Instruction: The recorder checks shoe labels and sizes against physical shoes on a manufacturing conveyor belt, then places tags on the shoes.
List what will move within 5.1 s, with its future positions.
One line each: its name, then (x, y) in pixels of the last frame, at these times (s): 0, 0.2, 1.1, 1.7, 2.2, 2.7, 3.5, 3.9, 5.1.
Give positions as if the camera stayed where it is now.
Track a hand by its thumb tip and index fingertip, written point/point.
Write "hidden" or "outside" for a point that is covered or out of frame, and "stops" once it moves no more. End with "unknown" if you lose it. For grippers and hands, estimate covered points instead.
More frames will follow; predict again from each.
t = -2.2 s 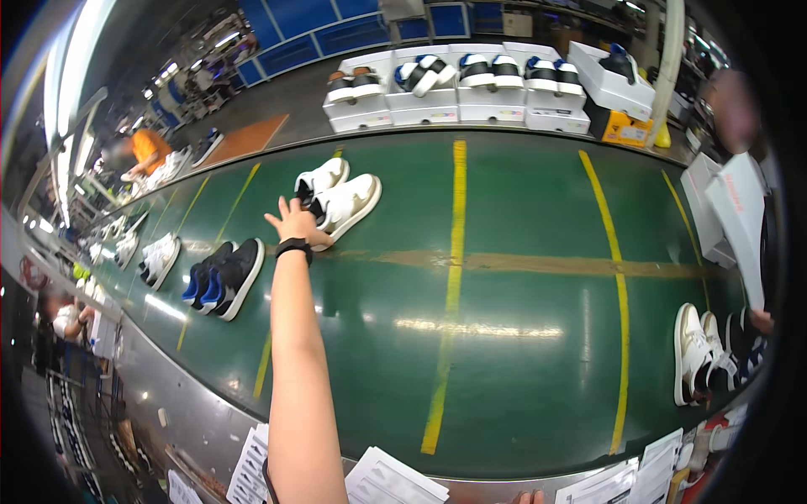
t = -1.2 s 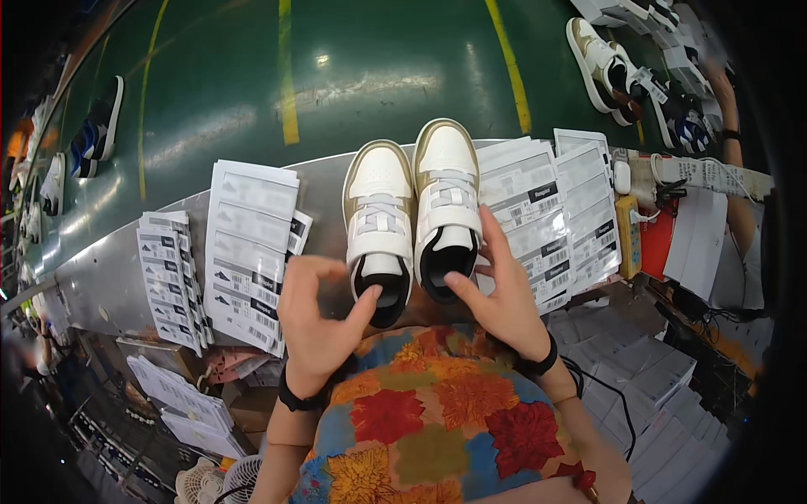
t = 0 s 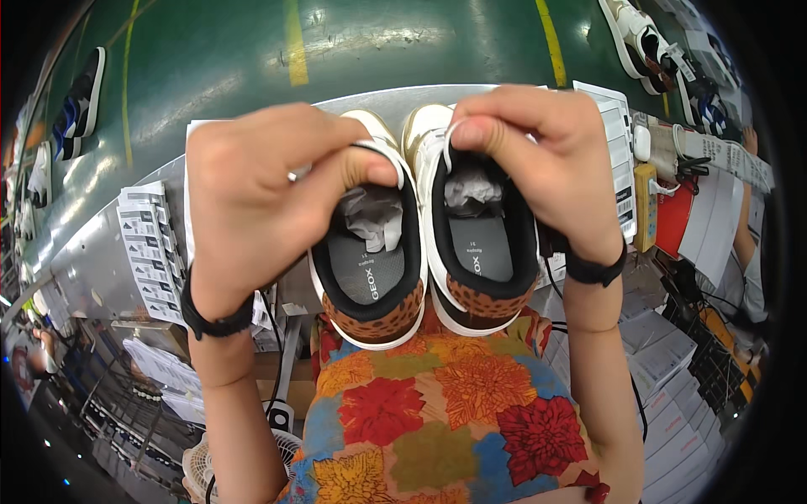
white and gold sneaker (left): (367, 246) (360, 227) (354, 182) (342, 224) (221, 165) outside outside stops
white and gold sneaker (right): (473, 233) (480, 220) (434, 177) (464, 210) (479, 142) (477, 9) outside stops
barcode label sheet: (542, 167) (542, 167) (542, 167) (542, 167) (542, 167) (542, 167) (526, 197) (530, 187) (535, 191)
barcode shoe label: hidden hidden hidden hidden hidden hidden hidden (571, 152) (571, 219)
rubber band: hidden hidden hidden hidden hidden hidden hidden (597, 61) (616, 63)
left hand: (369, 163)/(357, 147) (371, 120)/(356, 118) (339, 230)/(311, 176) (344, 303)/(291, 172) (225, 206)/(331, 126) (288, 25)/outside (539, 193)/(519, 163) (517, 209)/(524, 180) (423, 159)/(466, 171)
right hand: (459, 133)/(460, 124) (450, 89)/(449, 96) (475, 217)/(477, 162) (519, 275)/(509, 166) (500, 221)/(505, 145) (503, 61)/(499, 25) (551, 145)/(552, 141) (624, 93)/(633, 81) (513, 194)/(551, 163)

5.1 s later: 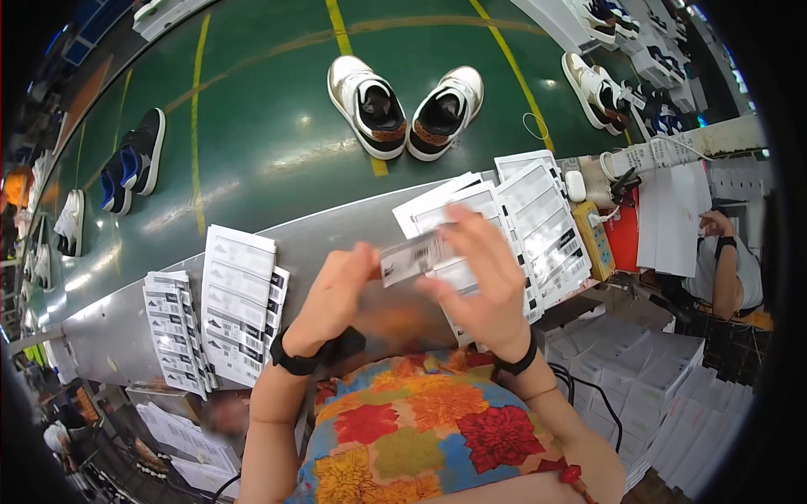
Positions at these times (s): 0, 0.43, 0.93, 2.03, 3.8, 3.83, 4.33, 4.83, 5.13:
black and blue sneaker (left): (117, 176) (117, 176) (117, 176) (117, 176) (303, 281) (305, 286) (295, 304) (298, 308) (297, 266)
black and blue sneaker (right): (143, 152) (143, 152) (143, 152) (143, 152) (356, 264) (361, 271) (385, 292) (382, 293) (338, 247)
barcode shoe label: (416, 257) (458, 100) (445, 88) (438, 104) stops
rubber band: (535, 126) (535, 126) (535, 126) (370, 262) hidden hidden hidden hidden hidden
left hand: (369, 249)/(408, 254) (289, 230)/(341, 227) (256, 264)/(279, 251) (187, 250)/(188, 233) (322, 287)/(306, 273) (320, 285)/(303, 271) (298, 231)/(294, 240) (298, 228)/(294, 232) (313, 303)/(290, 277)
right hand: (439, 262)/(456, 233) (473, 105)/(493, 108) (448, 118)/(488, 83) (396, 280)/(397, 264) (378, 267)/(370, 245) (377, 262)/(370, 241) (339, 216)/(348, 219) (341, 217)/(351, 215) (378, 282)/(369, 254)

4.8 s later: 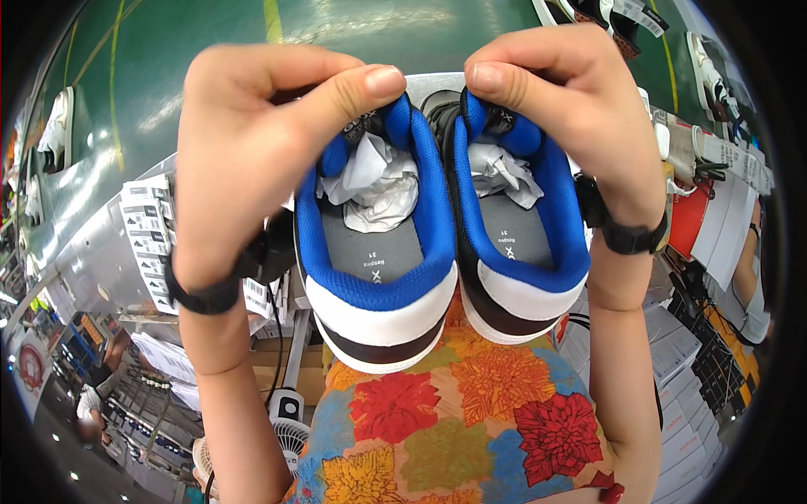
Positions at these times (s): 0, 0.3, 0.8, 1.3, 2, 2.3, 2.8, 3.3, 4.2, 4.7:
black and blue sneaker (left): (376, 237) (362, 161) (368, 207) (349, 107) outside stops
black and blue sneaker (right): (509, 224) (450, 142) (480, 190) (512, 89) outside stops
barcode shoe label: (226, 248) (226, 248) (226, 248) (226, 248) (226, 248) (226, 248) (224, 265) (225, 281) outside outside
left hand: (380, 93)/(366, 100) (371, 212)/(342, 172) (326, 275)/(285, 191) (329, 217)/(347, 162) (252, 274)/(241, 256) (278, 255)/(264, 247) (285, 264)/(279, 253) (229, 280)/(235, 269) (309, 277)/(259, 230) (291, 236)/(246, 199)
right hand: (466, 88)/(472, 89) (474, 194)/(480, 154) (517, 242)/(536, 155) (563, 98)/(529, 46) (302, 221)/(286, 209) (296, 226)/(279, 212) (307, 225)/(296, 215) (296, 219)/(291, 208) (515, 22)/(508, 18) outside

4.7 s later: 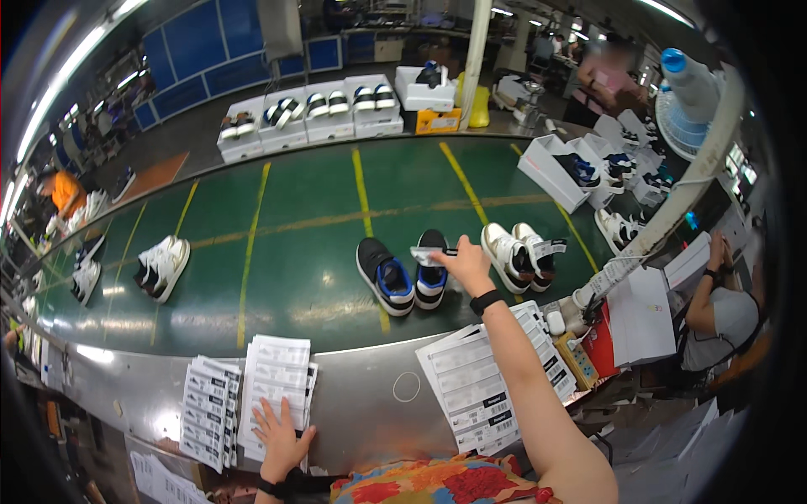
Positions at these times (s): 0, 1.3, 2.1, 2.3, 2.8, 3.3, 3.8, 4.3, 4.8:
barcode shoe label: (434, 255) (519, 244) stops
left hand: (312, 432)/(285, 402) (329, 322)/(337, 316) stops
right hand: (432, 256)/(462, 246) (432, 321)/(423, 325) (427, 327)/(419, 331) stops

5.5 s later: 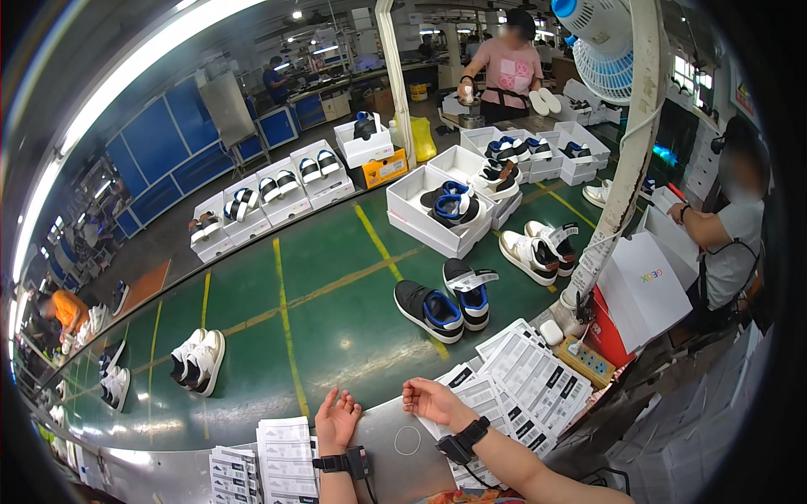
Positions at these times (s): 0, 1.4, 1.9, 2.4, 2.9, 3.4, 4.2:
left hand: (328, 397)/(334, 388) (328, 397)/(336, 389) (329, 398)/(335, 390) (329, 398)/(335, 390) (329, 399)/(336, 391) (350, 400)/(351, 393) outside

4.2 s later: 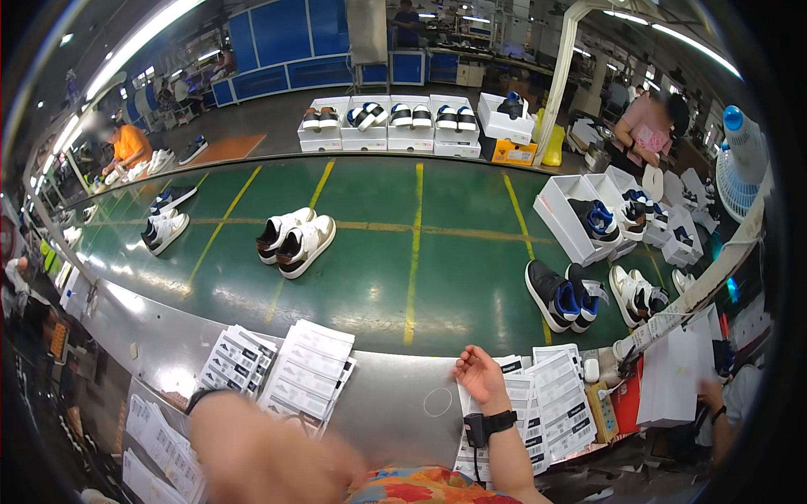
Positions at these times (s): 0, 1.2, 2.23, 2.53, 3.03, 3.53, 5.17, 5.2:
white and gold sneaker (left): (282, 234) (337, 313) (384, 431) (375, 427) (381, 432) (375, 396) (380, 291) (377, 290)
white and gold sneaker (right): (306, 246) (393, 343) (443, 424) (447, 422) (445, 424) (424, 392) (425, 297) (424, 296)
left hand: (314, 471)/(327, 456) (350, 402)/(336, 384) (401, 382)/(396, 380) (399, 361)/(395, 366) (402, 374)/(397, 377) (371, 422)/(361, 395) (370, 298)/(366, 291) (370, 299)/(365, 294)
right hand: (476, 348)/(467, 349) (428, 444)/(439, 387) (430, 380)/(430, 377) (427, 358)/(427, 366) (429, 373)/(433, 375) (436, 411)/(448, 389) (455, 317)/(457, 305) (447, 325)/(448, 315)

